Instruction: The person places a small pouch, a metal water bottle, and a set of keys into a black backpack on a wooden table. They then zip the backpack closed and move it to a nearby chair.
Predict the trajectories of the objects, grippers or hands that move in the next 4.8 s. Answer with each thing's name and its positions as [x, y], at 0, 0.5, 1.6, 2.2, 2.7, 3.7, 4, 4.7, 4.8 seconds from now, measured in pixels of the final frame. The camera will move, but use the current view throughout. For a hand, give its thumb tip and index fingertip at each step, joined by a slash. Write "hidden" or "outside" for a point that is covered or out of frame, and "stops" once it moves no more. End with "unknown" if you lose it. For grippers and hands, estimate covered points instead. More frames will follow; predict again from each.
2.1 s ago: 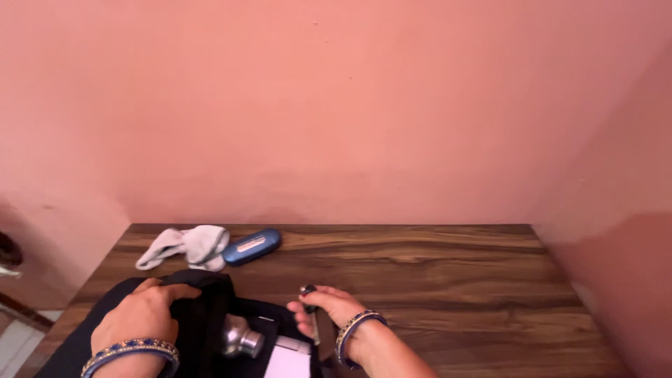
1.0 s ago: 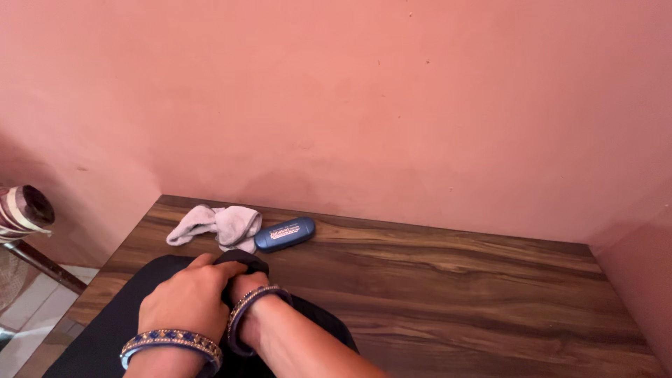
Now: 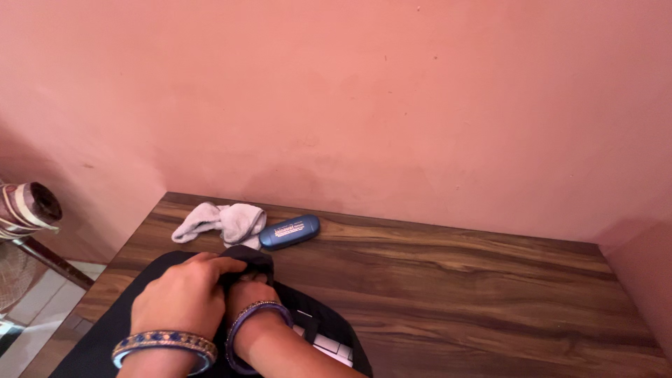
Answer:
left hand: [211, 284]/[239, 265] [214, 288]/[239, 266] [231, 287]/[243, 249] [244, 286]/[253, 229] [261, 302]/[275, 233] [264, 299]/[269, 232] [267, 299]/[273, 233] [269, 303]/[270, 239] [278, 307]/[276, 243]
right hand: [237, 318]/[241, 300] [238, 324]/[240, 304] [253, 307]/[264, 292] [266, 302]/[290, 279] [267, 298]/[277, 286] [276, 290]/[270, 291] [267, 311]/[273, 295] [261, 297]/[255, 292] [269, 303]/[261, 293]

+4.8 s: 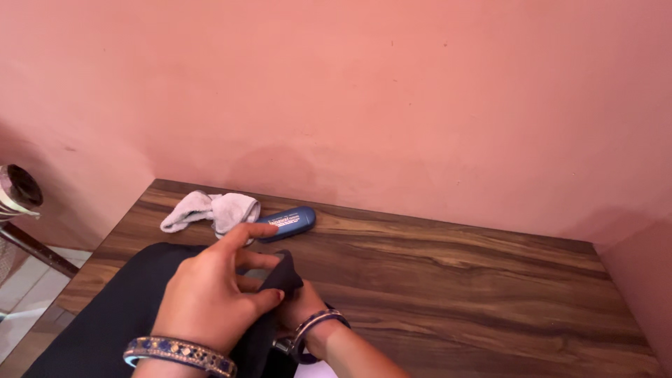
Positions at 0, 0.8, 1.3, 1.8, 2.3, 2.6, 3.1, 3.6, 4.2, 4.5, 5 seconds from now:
black and grey backpack: [184, 328] [181, 340] [193, 338] [187, 364] [184, 375] [196, 371] [205, 369] outside outside outside outside
left hand: [277, 295]/[276, 231] [282, 310]/[276, 249] [342, 363]/[330, 323] outside/[284, 347] outside outside outside outside outside outside outside
right hand: [266, 292]/[258, 282] [263, 295]/[254, 287] [317, 303]/[318, 306] [327, 357]/[354, 305] outside outside outside outside outside outside outside

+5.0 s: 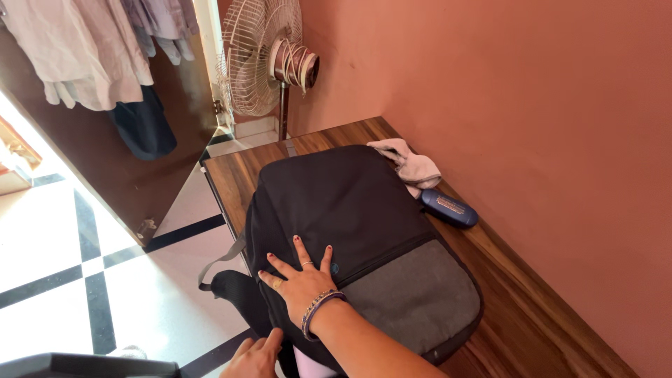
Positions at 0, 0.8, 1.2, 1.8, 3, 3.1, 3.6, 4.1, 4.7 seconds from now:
black and grey backpack: [354, 255] [357, 255] [357, 252] [358, 252] [369, 267] stops
left hand: [274, 352]/[277, 338] [284, 340]/[286, 327] [281, 352]/[286, 345] outside outside outside outside outside outside
right hand: [298, 296]/[261, 275] [313, 336]/[287, 322] [322, 330]/[283, 320] [336, 327]/[292, 315] outside outside outside outside outside

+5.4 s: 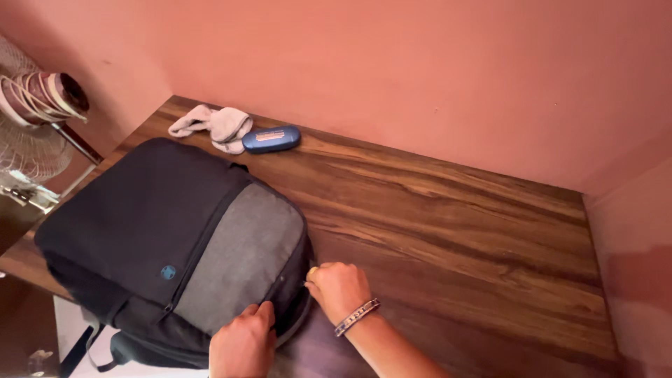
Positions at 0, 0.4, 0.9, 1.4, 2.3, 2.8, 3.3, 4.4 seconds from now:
black and grey backpack: [176, 250] [188, 235] [194, 229] [204, 226] [204, 241] [206, 234] [207, 231] [199, 236]
left hand: [271, 327]/[266, 316] [296, 280]/[291, 272] [285, 297]/[279, 289] [311, 271]/[309, 246] [299, 310]/[291, 296] [307, 259]/[308, 253] [305, 261]/[309, 262] [308, 230]/[308, 229]
right hand: [307, 285]/[314, 283] [307, 280]/[313, 278] [311, 254]/[318, 257] [324, 261]/[325, 263] [319, 257]/[325, 257] [321, 256]/[326, 256] [312, 232]/[316, 231] [300, 254]/[303, 245]

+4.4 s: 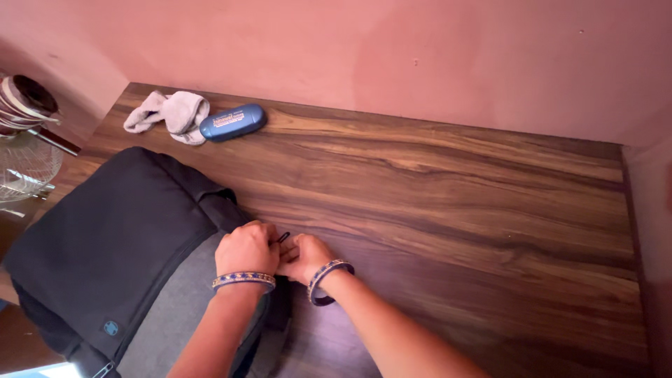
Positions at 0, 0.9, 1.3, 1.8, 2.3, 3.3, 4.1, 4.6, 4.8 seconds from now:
black and grey backpack: [142, 273] [149, 271] [149, 272] [148, 271] [150, 273] [148, 271] [168, 196] stops
blue glasses case: [232, 122] [232, 122] [232, 122] [232, 122] [232, 122] [232, 122] [232, 122] [235, 144] [244, 149]
left hand: [272, 243]/[273, 241] [241, 216]/[237, 215] [245, 213]/[241, 206] [246, 212]/[248, 211] [239, 213]/[234, 204] [231, 227]/[238, 212] [246, 197]/[247, 193] [211, 145]/[208, 114] [214, 140]/[211, 118]
right hand: [271, 267]/[277, 254] [276, 271]/[279, 255] [279, 273]/[283, 256] [260, 223]/[263, 229] [262, 230]/[262, 232] [267, 257]/[245, 221] [278, 195]/[267, 179] [240, 179]/[239, 166] [240, 182]/[241, 167]

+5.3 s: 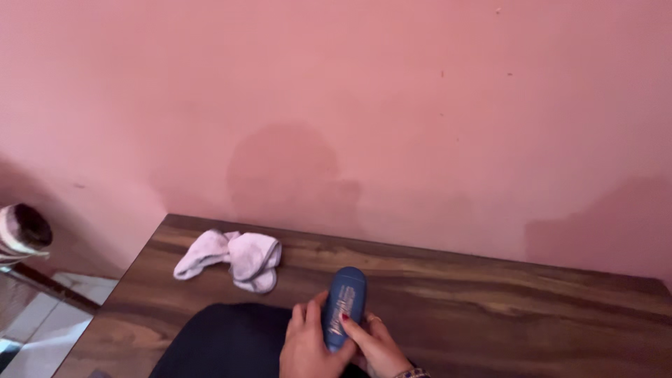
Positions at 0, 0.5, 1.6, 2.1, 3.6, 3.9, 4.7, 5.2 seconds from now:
black and grey backpack: [236, 347] [236, 347] outside outside outside outside outside outside
blue glasses case: [344, 308] [375, 377] outside outside hidden hidden hidden hidden
left hand: [350, 340]/[324, 287] outside outside outside outside outside outside outside
right hand: [348, 316]/[343, 309] outside/[388, 371] outside outside outside outside outside outside

